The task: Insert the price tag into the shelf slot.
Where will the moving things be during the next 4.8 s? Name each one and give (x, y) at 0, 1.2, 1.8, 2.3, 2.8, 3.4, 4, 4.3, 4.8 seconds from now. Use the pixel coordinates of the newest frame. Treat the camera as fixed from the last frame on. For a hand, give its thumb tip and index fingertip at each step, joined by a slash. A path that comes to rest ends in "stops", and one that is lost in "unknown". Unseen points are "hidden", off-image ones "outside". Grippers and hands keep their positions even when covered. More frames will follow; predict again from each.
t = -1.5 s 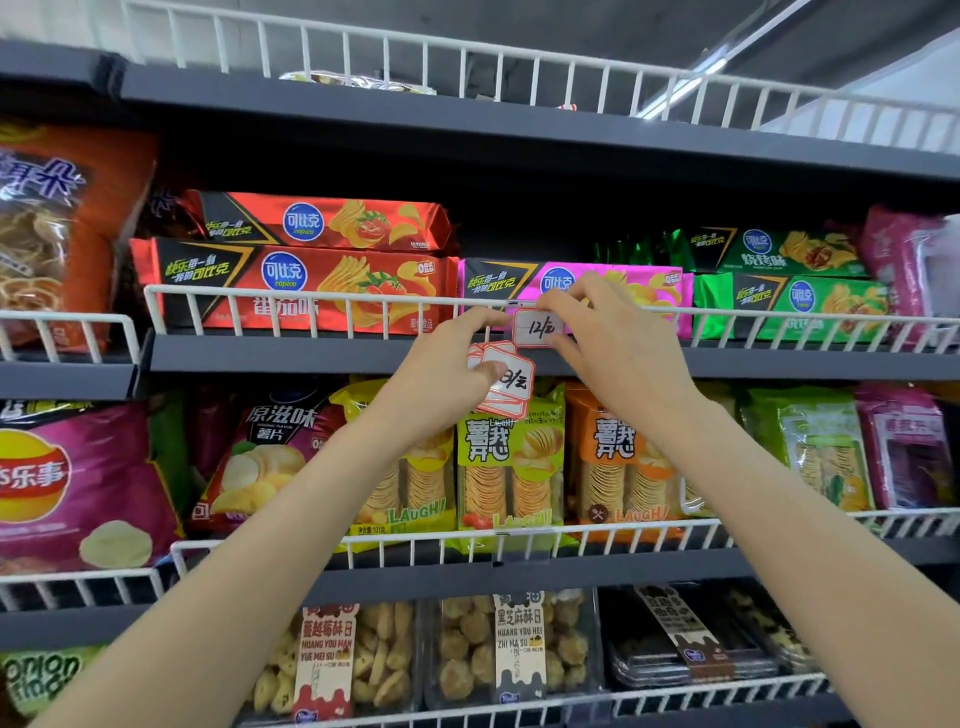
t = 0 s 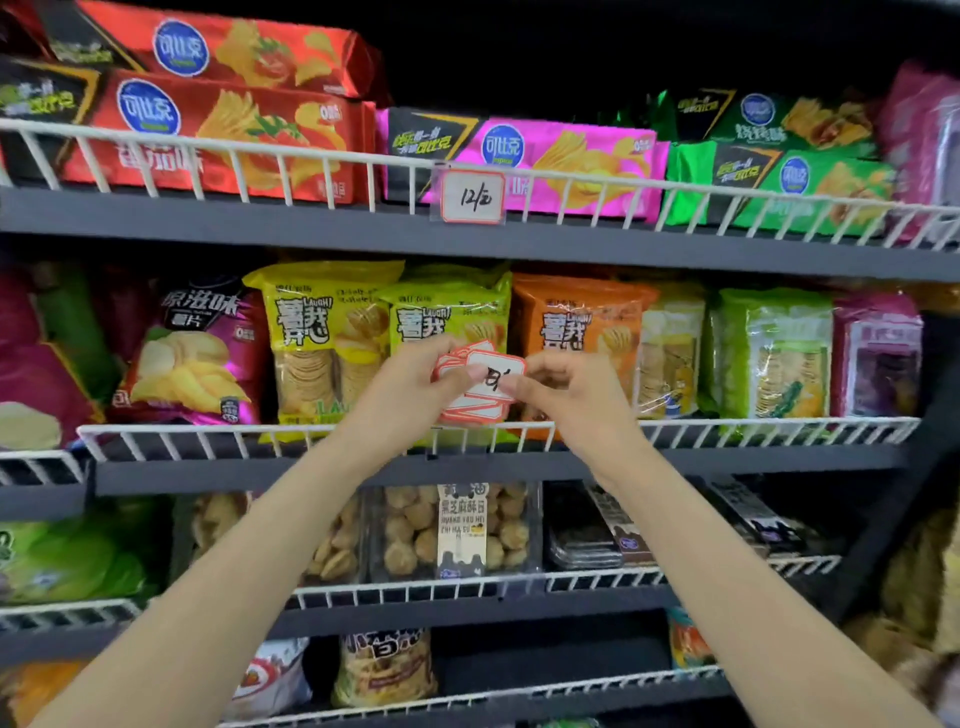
stack of red-bordered price tags: (474, 387) (452, 485) (416, 501) (415, 504) (414, 486) (395, 476) (332, 464) (156, 466) outside
price tag marked 8: (495, 375) (479, 429) (459, 440) (455, 451) (453, 447) stops
price tag marked 5: hidden hidden hidden hidden hidden hidden (341, 469) (162, 471) outside
left hand: (486, 361)/(493, 366) (448, 465)/(432, 427) (410, 480)/(429, 447) (410, 484)/(427, 445) (405, 467)/(422, 422) (383, 455)/(404, 414) (332, 445)/(337, 430) (157, 446)/(178, 429) outside
right hand: (498, 380)/(499, 388) (499, 424)/(489, 422) (476, 430)/(476, 428) (489, 453)/(481, 444) (465, 459)/(465, 437) (470, 459)/(463, 439) (338, 466)/(371, 473) (173, 462)/(182, 485) outside

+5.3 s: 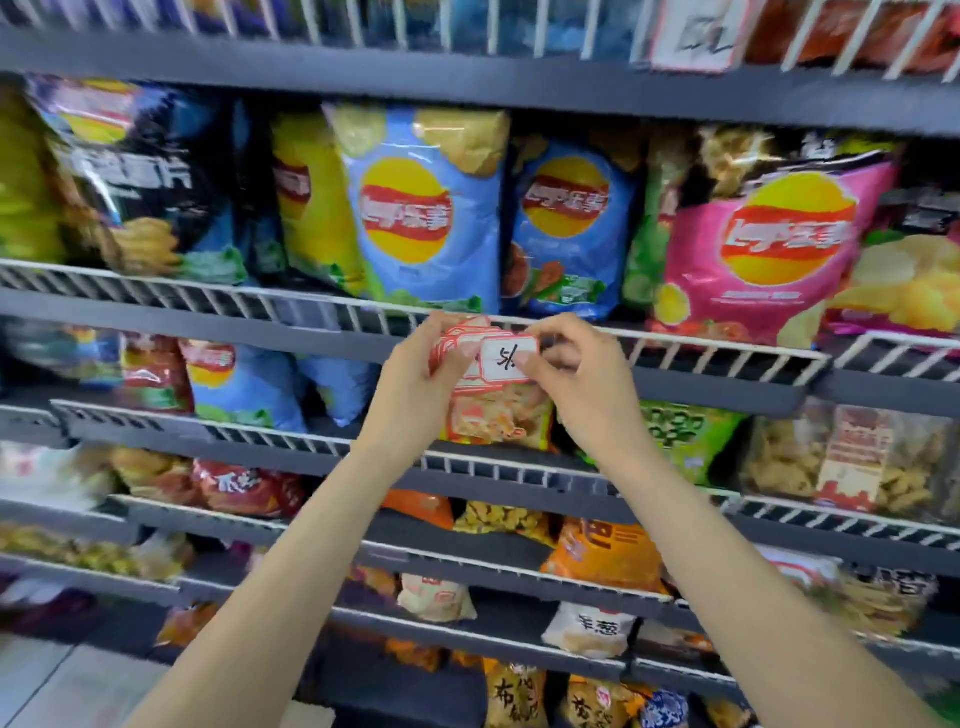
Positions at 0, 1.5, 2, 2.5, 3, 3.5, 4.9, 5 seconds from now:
stack of red-bordered price tags: (471, 357) (251, 363) (252, 359) (250, 361) (253, 346) (269, 343) (236, 314) (231, 315)
price tag marked 5: (509, 357) (293, 291) (302, 313) stops
price tag marked 4: hidden (255, 366) (254, 362) (252, 362) (255, 349) (270, 346) (237, 317) (235, 317)
left hand: (474, 340)/(487, 323) (243, 340)/(272, 302) (241, 337)/(273, 303) (239, 337)/(272, 302) (244, 328)/(270, 290) (251, 322)/(289, 295) (224, 296)/(249, 267) (215, 296)/(231, 273)
right hand: (513, 354)/(523, 346) (301, 283)/(309, 280) (307, 300)/(314, 300) (321, 316)/(313, 309) (328, 328)/(318, 316) (330, 322)/(319, 310) (310, 300)/(318, 299) (307, 302)/(316, 293)

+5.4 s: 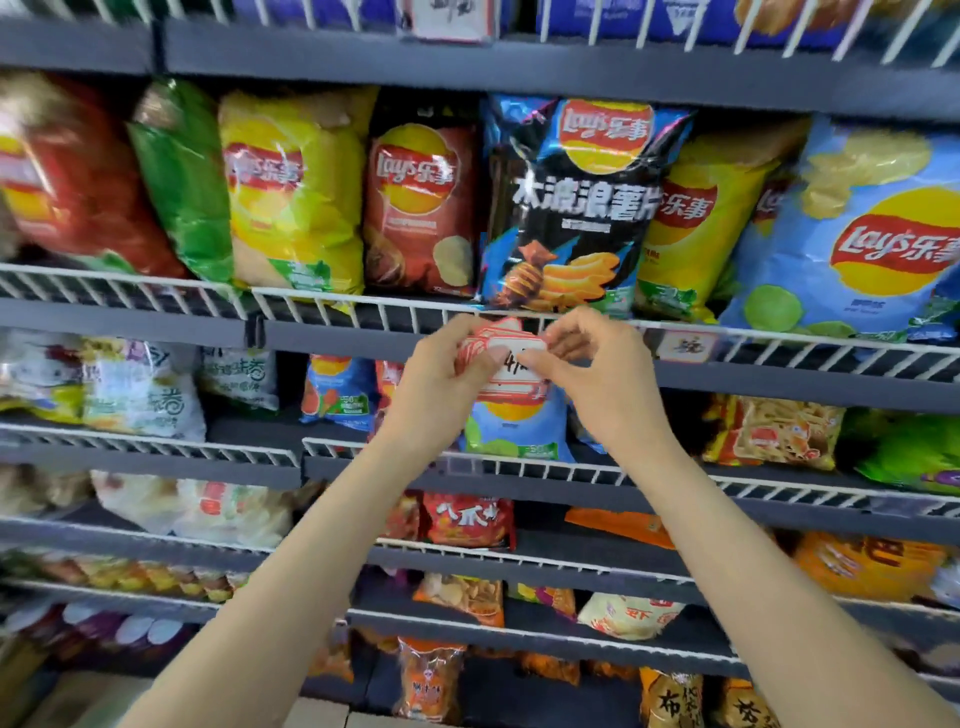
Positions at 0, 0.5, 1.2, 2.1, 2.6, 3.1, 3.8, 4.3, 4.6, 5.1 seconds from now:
stack of red-bordered price tags: (502, 360) (224, 341) outside outside outside outside outside outside outside outside
price tag marked 4: (516, 360) (248, 336) (60, 311) outside outside outside outside outside outside outside
price tag marked 5: hidden hidden (0, 327) outside outside outside outside outside outside outside
left hand: (504, 340)/(512, 334) (219, 313)/(234, 318) outside/(6, 291) outside outside outside outside outside outside outside
right hand: (516, 350)/(539, 345) (242, 320)/(238, 323) (58, 305)/(49, 308) outside outside outside outside outside outside outside

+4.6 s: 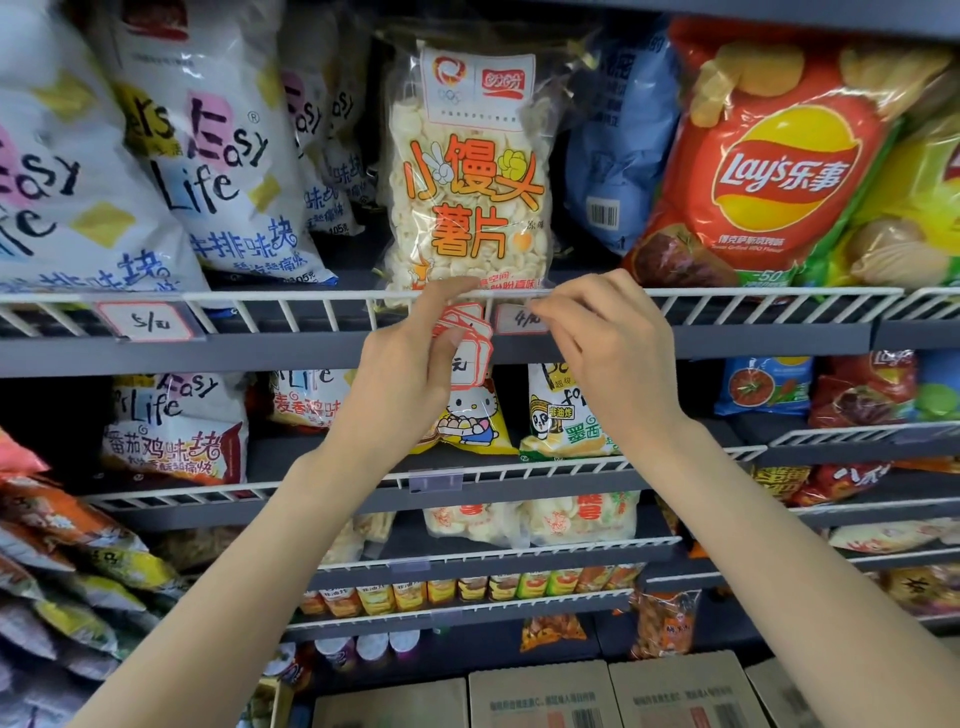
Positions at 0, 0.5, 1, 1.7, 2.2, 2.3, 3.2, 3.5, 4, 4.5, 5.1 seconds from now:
stack of red-bordered price tags: (466, 348) (462, 349) (451, 360) (197, 406) (135, 444) (146, 452) (391, 519) (419, 527) (415, 544) (406, 546) (405, 545)
price tag marked 5: (463, 362) (460, 361) (456, 371) (239, 410) (204, 443) (212, 451) (447, 485) (459, 479) (442, 468) (425, 481) (432, 483)
price tag marked 5: hidden hidden hidden hidden hidden hidden (396, 531) (424, 540) (416, 557) (408, 559) (406, 558)
left hand: (453, 326)/(476, 276) (442, 321)/(472, 273) (442, 334)/(445, 324) (188, 383)/(215, 378) (133, 419)/(167, 401) (143, 426)/(174, 407) (381, 504)/(381, 475) (412, 514)/(407, 467) (403, 534)/(409, 480) (393, 537)/(406, 478) (392, 532)/(407, 475)
right hand: (561, 312)/(544, 301) (570, 301)/(548, 294) (493, 339)/(502, 317) (233, 392)/(230, 395) (207, 428)/(200, 417) (213, 440)/(209, 431) (455, 486)/(456, 489) (464, 470)/(461, 467) (450, 467)/(451, 454) (438, 481)/(437, 475) (456, 496)/(453, 482)

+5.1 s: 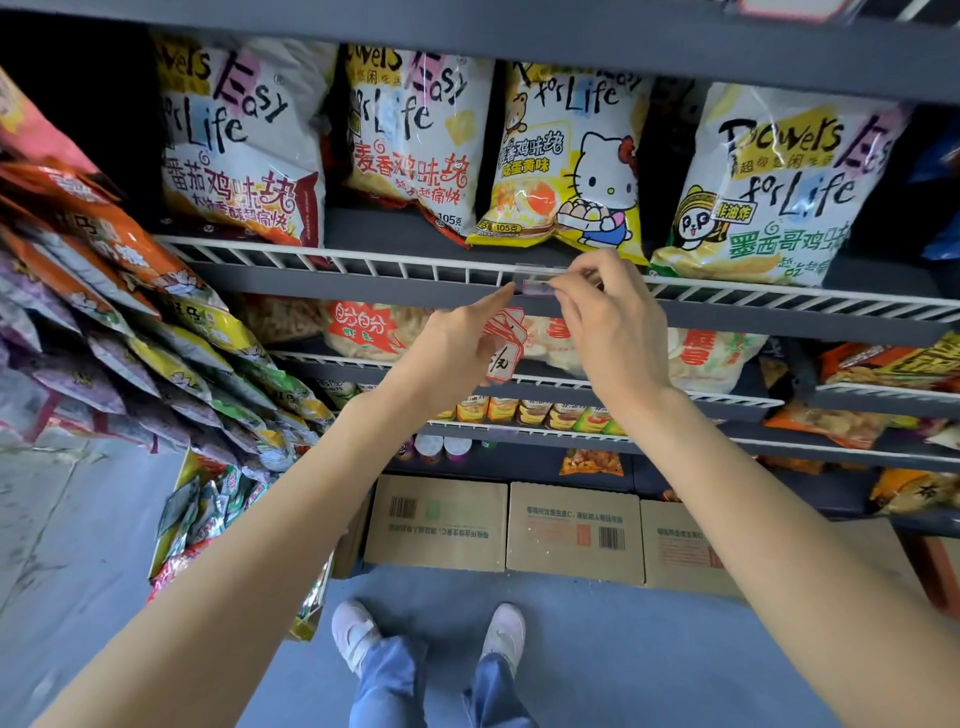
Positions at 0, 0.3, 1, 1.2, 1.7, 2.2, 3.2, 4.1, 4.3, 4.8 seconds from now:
stack of red-bordered price tags: (502, 347) (505, 343) (489, 312) (488, 316) (605, 321) (958, 356) outside outside stops
price tag marked 5: (502, 360) (505, 357) (496, 324) (498, 328) (609, 344) outside outside outside outside outside
left hand: (491, 329)/(512, 268) (494, 326)/(512, 266) (478, 301)/(482, 255) (487, 303)/(483, 284) (611, 305)/(618, 289) outside outside outside stops
right hand: (567, 303)/(567, 286) (565, 304)/(568, 283) (565, 330)/(556, 278) (568, 338)/(553, 281) (605, 321)/(629, 320) outside outside outside outside outside

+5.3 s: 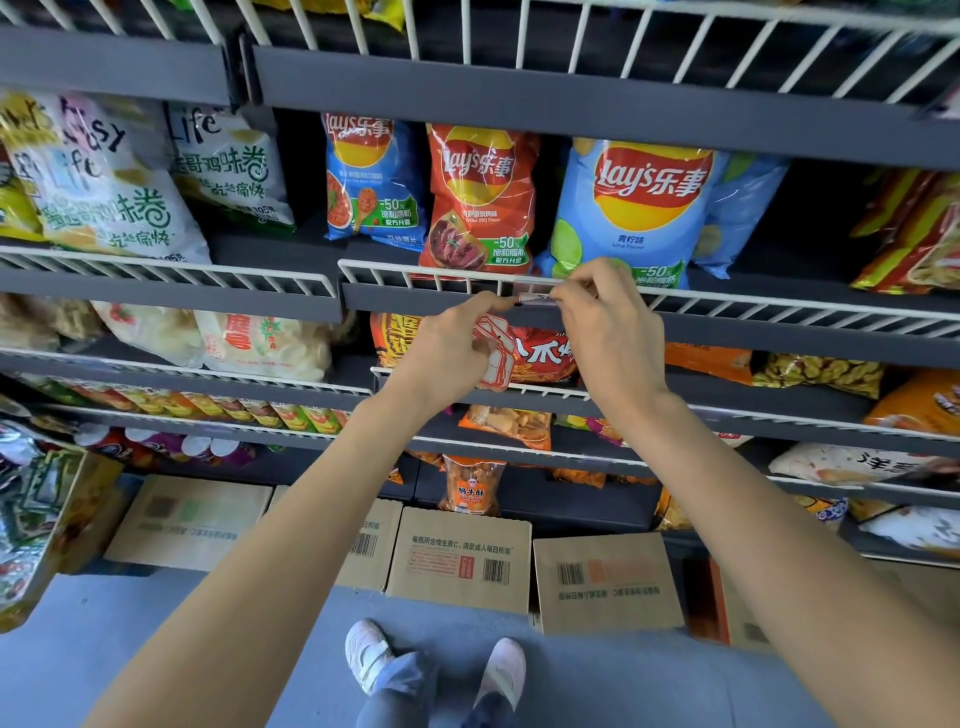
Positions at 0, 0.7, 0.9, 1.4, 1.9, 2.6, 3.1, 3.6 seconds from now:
stack of red-bordered price tags: (494, 353) (494, 350) (494, 350) (495, 347) (486, 311) (794, 353) outside outside
price tag marked 4: hidden hidden hidden hidden (485, 325) (804, 369) outside outside
left hand: (482, 335)/(507, 296) (486, 333)/(512, 290) (485, 331)/(511, 286) (492, 328)/(506, 277) (484, 289)/(477, 270) (805, 336)/(816, 319) outside outside
right hand: (576, 320)/(569, 299) (566, 336)/(554, 294) (565, 334)/(555, 295) (558, 337)/(550, 292) (539, 317)/(544, 283) (806, 359)/(822, 370) outside outside

